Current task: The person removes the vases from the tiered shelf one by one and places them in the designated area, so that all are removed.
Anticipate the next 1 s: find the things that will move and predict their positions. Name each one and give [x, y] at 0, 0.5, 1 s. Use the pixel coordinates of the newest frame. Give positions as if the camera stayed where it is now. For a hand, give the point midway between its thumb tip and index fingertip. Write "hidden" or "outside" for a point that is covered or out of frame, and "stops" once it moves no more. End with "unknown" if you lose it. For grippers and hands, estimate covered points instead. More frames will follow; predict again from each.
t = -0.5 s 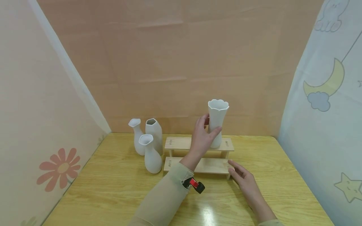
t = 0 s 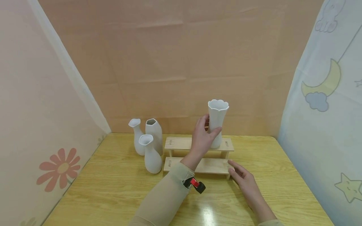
white vase with scalloped rim: [216, 124] [213, 126] [207, 131]
left hand: [220, 121] [218, 124] [211, 129]

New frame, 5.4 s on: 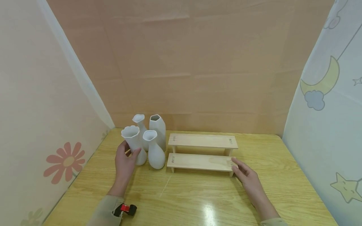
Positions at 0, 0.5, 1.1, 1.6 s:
left hand: [135, 145] [135, 145] [135, 144] [130, 139]

